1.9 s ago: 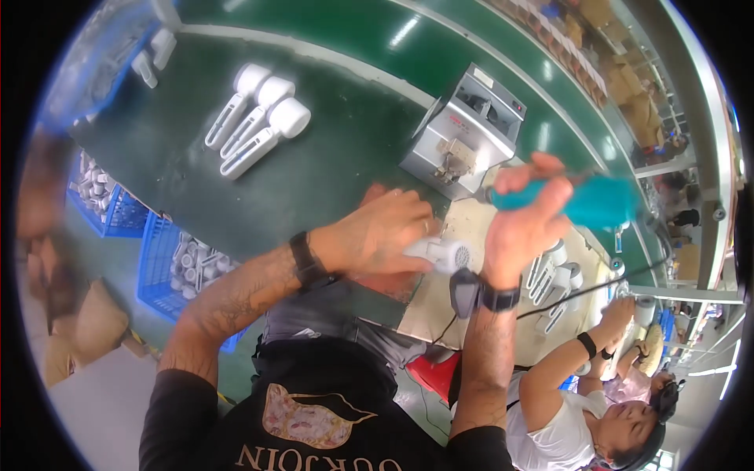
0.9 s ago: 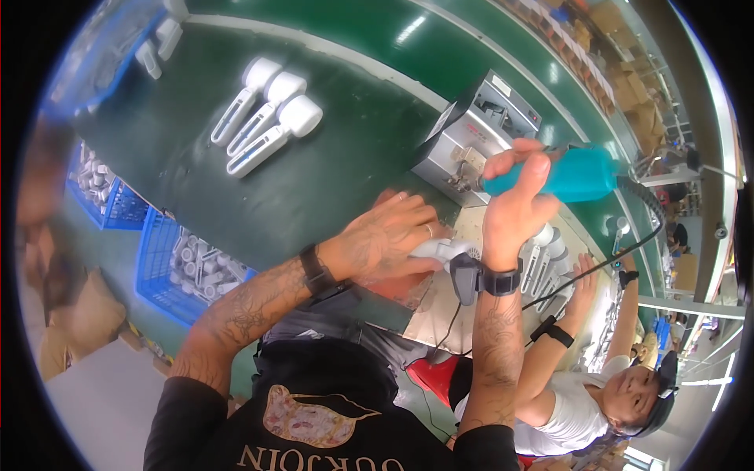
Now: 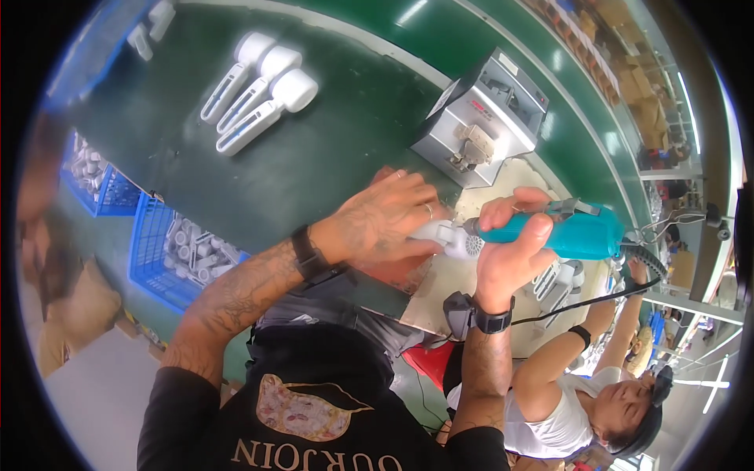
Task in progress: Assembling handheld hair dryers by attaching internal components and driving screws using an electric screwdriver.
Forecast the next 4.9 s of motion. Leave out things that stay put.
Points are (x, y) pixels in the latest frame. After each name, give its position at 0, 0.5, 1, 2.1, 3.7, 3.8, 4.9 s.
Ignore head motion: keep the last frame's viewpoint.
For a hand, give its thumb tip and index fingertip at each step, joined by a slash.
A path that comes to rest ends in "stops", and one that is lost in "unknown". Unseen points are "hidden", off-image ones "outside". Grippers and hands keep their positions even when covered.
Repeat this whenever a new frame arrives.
teal electric screwdriver: (554, 232) (541, 225) (565, 152) (540, 250) (545, 331) (547, 329) (535, 365)
white handheld hair dryer: (432, 233) (433, 234) (430, 231) (435, 231) (307, 109) stops
white handheld hair dryer: hidden hidden hidden hidden (554, 257) (554, 257) (523, 233)
left hand: (432, 250)/(445, 216) (436, 249)/(442, 216) (433, 249)/(437, 218) (429, 235)/(444, 218) (437, 322)/(440, 313) (437, 323)/(440, 315) (522, 243)/(515, 226)
right hand: (545, 221)/(518, 190) (529, 213)/(502, 205) (554, 130)/(528, 122) (530, 242)/(504, 216) (573, 342)/(530, 309) (571, 343)/(528, 310) (525, 372)/(508, 331)

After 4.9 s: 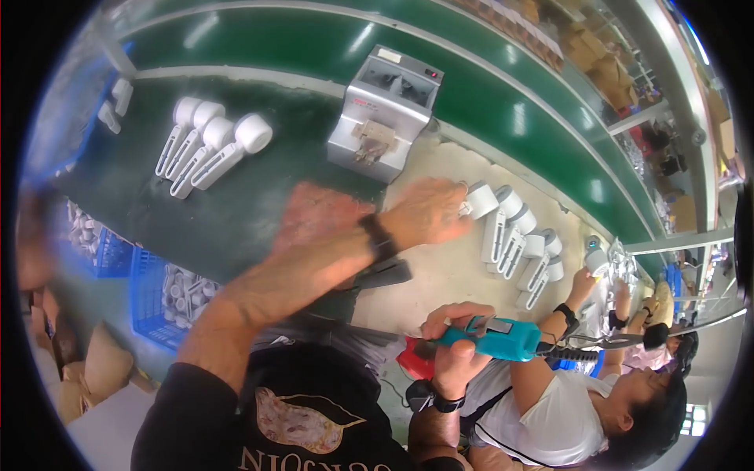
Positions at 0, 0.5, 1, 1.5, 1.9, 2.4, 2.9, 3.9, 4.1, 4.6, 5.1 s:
teal electric screwdriver: (489, 338) (465, 293) (481, 180) (428, 100) (444, 163) (439, 170) (427, 170) (438, 196) (442, 198) (427, 198) (490, 306)
white handheld hair dryer: (462, 208) (363, 227) (369, 229) (350, 224) (356, 221) (353, 223) (355, 224) (359, 219) (360, 220) (358, 221) (319, 223)
left hand: (466, 219)/(455, 205) (357, 242)/(360, 218) (367, 237)/(365, 214) (363, 240)/(368, 210) (361, 239)/(366, 211) (360, 240)/(364, 211) (360, 240)/(364, 211) (354, 225)/(365, 206) (353, 224)/(364, 207) (353, 226)/(365, 205) (306, 235)/(304, 213)
right hand: (468, 347)/(453, 308) (446, 303)/(432, 265) (477, 167)/(434, 144) (400, 87)/(389, 96) (415, 151)/(402, 149) (408, 161)/(399, 158) (395, 163)/(391, 170) (414, 188)/(406, 172) (417, 194)/(405, 177) (397, 194)/(393, 195) (507, 327)/(463, 276)

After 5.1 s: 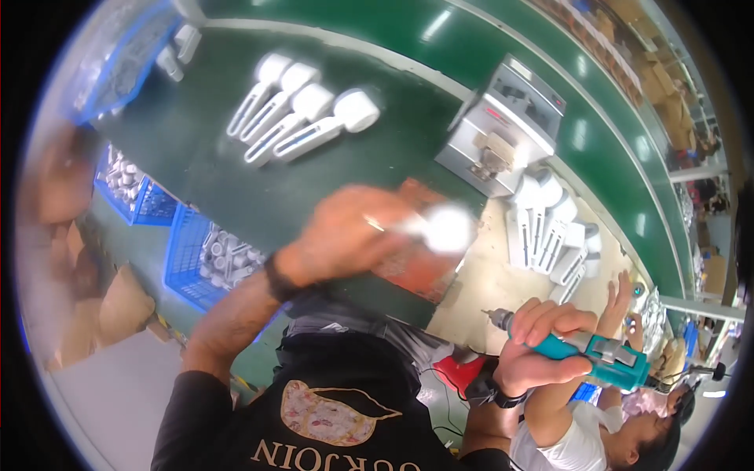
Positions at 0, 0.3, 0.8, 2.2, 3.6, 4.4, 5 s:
teal electric screwdriver: (577, 350) (565, 357) (561, 378) (566, 134) (550, 210) (557, 159) (562, 241)
white handheld hair dryer: (415, 226) (357, 143) (327, 142) stops
white handheld hair dryer: (520, 215) (520, 215) (517, 220) (446, 243) (454, 231) stops
left hand: (402, 237)/(408, 216) (377, 171)/(382, 145) (519, 245)/(523, 216) (453, 260)/(462, 235) (454, 245)/(460, 218) (446, 239)/(463, 218) (447, 237)/(463, 218)
right hand: (589, 372)/(557, 316) (556, 372)/(537, 325) (547, 395)/(532, 343) (548, 112)/(526, 111) (533, 194)/(509, 194) (541, 136)/(516, 137) (549, 231)/(523, 207)

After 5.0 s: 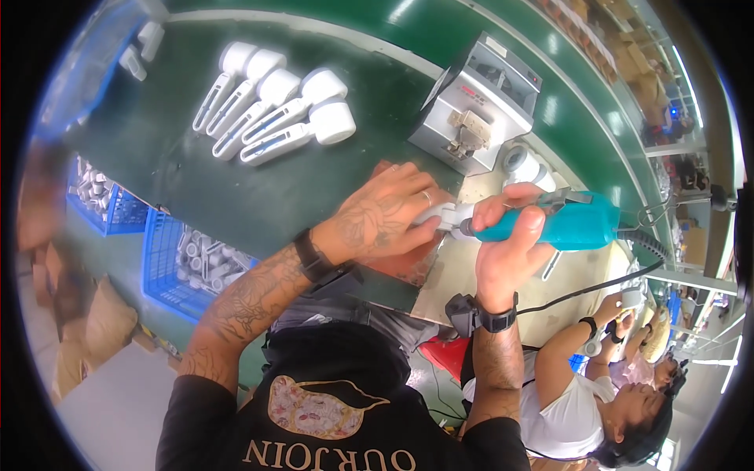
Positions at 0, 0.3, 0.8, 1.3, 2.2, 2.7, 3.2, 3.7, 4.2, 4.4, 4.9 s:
teal electric screwdriver: (550, 223) (550, 224) (534, 219) (560, 318) (547, 354) (549, 332) (587, 277) (549, 120) (562, 201) (557, 202) (537, 196)
white handheld hair dryer: (436, 215) (438, 214) (431, 212) (330, 165) (307, 110) stops
white handheld hair dryer: hidden hidden hidden (523, 189) (515, 181) (506, 221) (448, 230) (433, 219) stops
left hand: (430, 221)/(446, 200) (431, 221)/(445, 199) (430, 222)/(442, 197) (324, 189)/(328, 164) (524, 202)/(513, 187) (485, 226)/(486, 203) (439, 238)/(442, 212) (438, 238)/(441, 207) (437, 235)/(440, 207) (437, 234)/(438, 206) (432, 233)/(433, 205)
right hand: (539, 213)/(508, 188) (534, 213)/(507, 191) (515, 213)/(493, 201) (578, 337)/(540, 293) (537, 373)/(514, 319) (529, 344)/(520, 292) (595, 292)/(548, 229) (534, 97)/(512, 95) (549, 180)/(519, 163) (542, 186)/(516, 169) (518, 181)/(491, 183)

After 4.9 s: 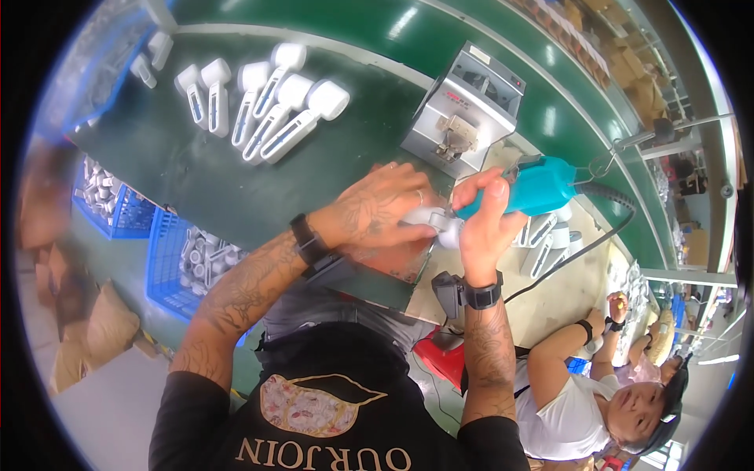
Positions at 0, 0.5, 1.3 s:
teal electric screwdriver: (521, 191) (541, 127) (534, 216)
right hand: (500, 177)/(477, 182) (522, 108)/(503, 108) (521, 213)/(494, 189)

